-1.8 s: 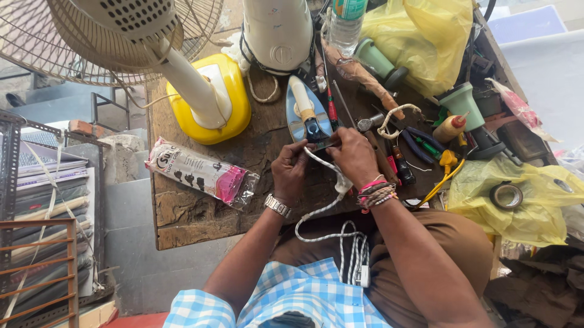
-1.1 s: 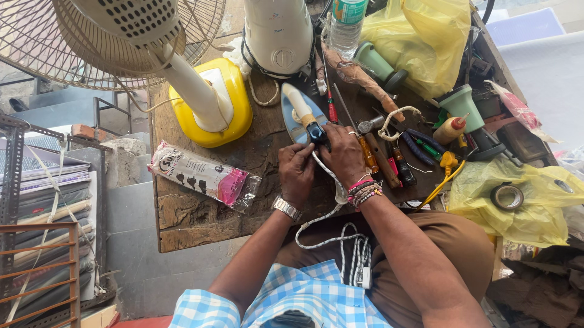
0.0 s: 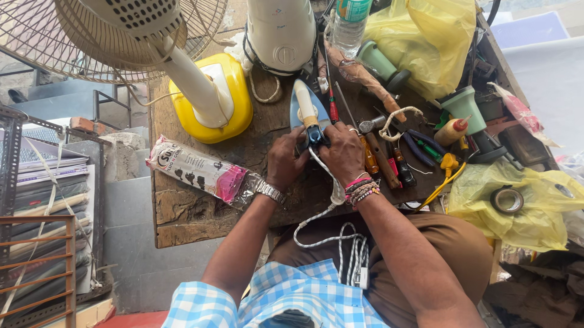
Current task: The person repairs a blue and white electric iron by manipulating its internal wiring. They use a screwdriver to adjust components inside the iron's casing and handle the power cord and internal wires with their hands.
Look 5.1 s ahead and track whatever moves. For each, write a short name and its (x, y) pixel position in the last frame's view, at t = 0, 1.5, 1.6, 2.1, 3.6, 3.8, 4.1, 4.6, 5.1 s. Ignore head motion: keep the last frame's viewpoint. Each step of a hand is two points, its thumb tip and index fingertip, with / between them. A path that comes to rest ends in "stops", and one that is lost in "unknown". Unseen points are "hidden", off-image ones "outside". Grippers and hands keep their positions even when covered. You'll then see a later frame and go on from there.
white braided power cord with plug: (306, 242) (306, 242) (306, 242) (306, 242) (308, 230) stops
left hand: (309, 151)/(302, 127) (311, 145)/(307, 129) (311, 147)/(307, 131) (315, 145)/(304, 132) (313, 147)/(308, 134) (315, 150)/(311, 133) (318, 148)/(314, 133) (317, 146)/(310, 138) (316, 146)/(310, 138)
right hand: (323, 144)/(327, 134) (318, 142)/(327, 133) (319, 143)/(328, 134) (317, 146)/(329, 149) (343, 128)/(347, 128) (337, 139)/(336, 128) (334, 147)/(330, 132) (326, 163)/(325, 130) (323, 154)/(325, 132)

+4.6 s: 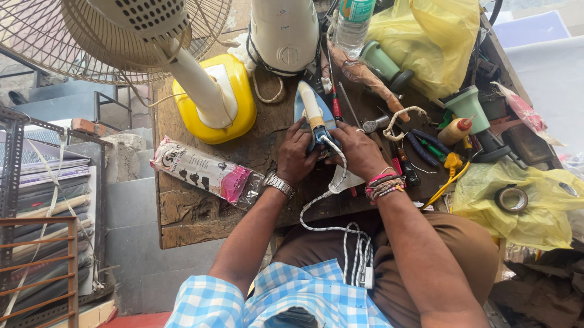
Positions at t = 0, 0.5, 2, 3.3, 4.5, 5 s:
white braided power cord with plug: (315, 229) (315, 229) (315, 229) (315, 229) (315, 229) (330, 251)
left hand: (321, 146)/(314, 138) (320, 146)/(314, 138) (323, 154)/(317, 136) (323, 155)/(316, 137) (326, 159)/(311, 132) (326, 211)/(314, 184)
right hand: (330, 163)/(330, 130) (327, 155)/(330, 132) (330, 144)/(330, 131) (334, 147)/(333, 132) (352, 182)/(349, 176) (352, 187)/(349, 179)

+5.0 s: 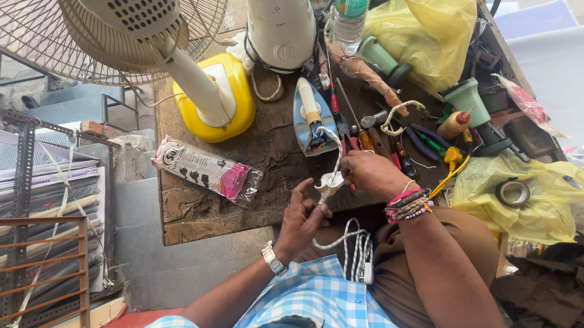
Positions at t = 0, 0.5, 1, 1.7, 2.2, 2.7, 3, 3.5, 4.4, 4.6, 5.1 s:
white plastic rear cover of the iron: (330, 182) (327, 177) (337, 167) (334, 163) (347, 138) (334, 141) (340, 124) (355, 115) (332, 132) (338, 126) (328, 139)
white braided power cord with plug: (326, 247) (335, 248) (336, 247) (338, 245) (340, 230) (318, 238) (359, 226) (378, 219) (387, 214) (388, 216) (398, 219)
left hand: (323, 207)/(311, 180) (329, 213)/(313, 184) (336, 226)/(319, 195) (310, 151)/(293, 125) (313, 133)/(306, 122) stops
right hand: (348, 183)/(346, 175) (343, 184)/(344, 180) (356, 166)/(351, 155) (353, 164)/(341, 148) (357, 145)/(362, 128) (327, 156)/(355, 127) (350, 139)/(367, 118) (358, 129)/(369, 121) (356, 135)/(366, 137) (360, 136)/(364, 127) (350, 144)/(352, 156)

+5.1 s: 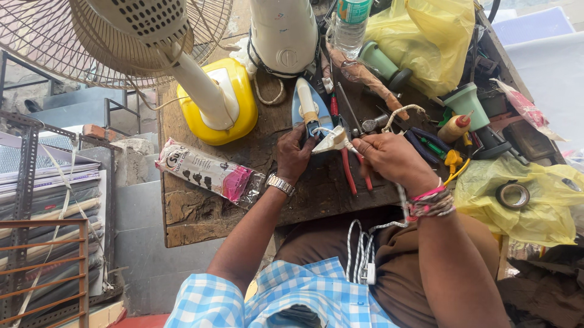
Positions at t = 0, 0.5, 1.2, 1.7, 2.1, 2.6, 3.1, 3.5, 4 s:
white plastic rear cover of the iron: (332, 140) (333, 133) (327, 135) (330, 136) (325, 139) (328, 136) (322, 136) (321, 136) (317, 139)
white braided power cord with plug: (401, 220) (383, 221) (364, 220) (364, 221) (367, 215) (363, 212) (355, 215) stops
right hand: (354, 146)/(355, 157) (337, 144)/(343, 122) (339, 136)/(337, 127) (343, 145)/(337, 135) (353, 147)/(345, 138) (350, 140)/(345, 132) (337, 136)/(332, 129) (339, 130)/(335, 122) (331, 134)/(322, 121)

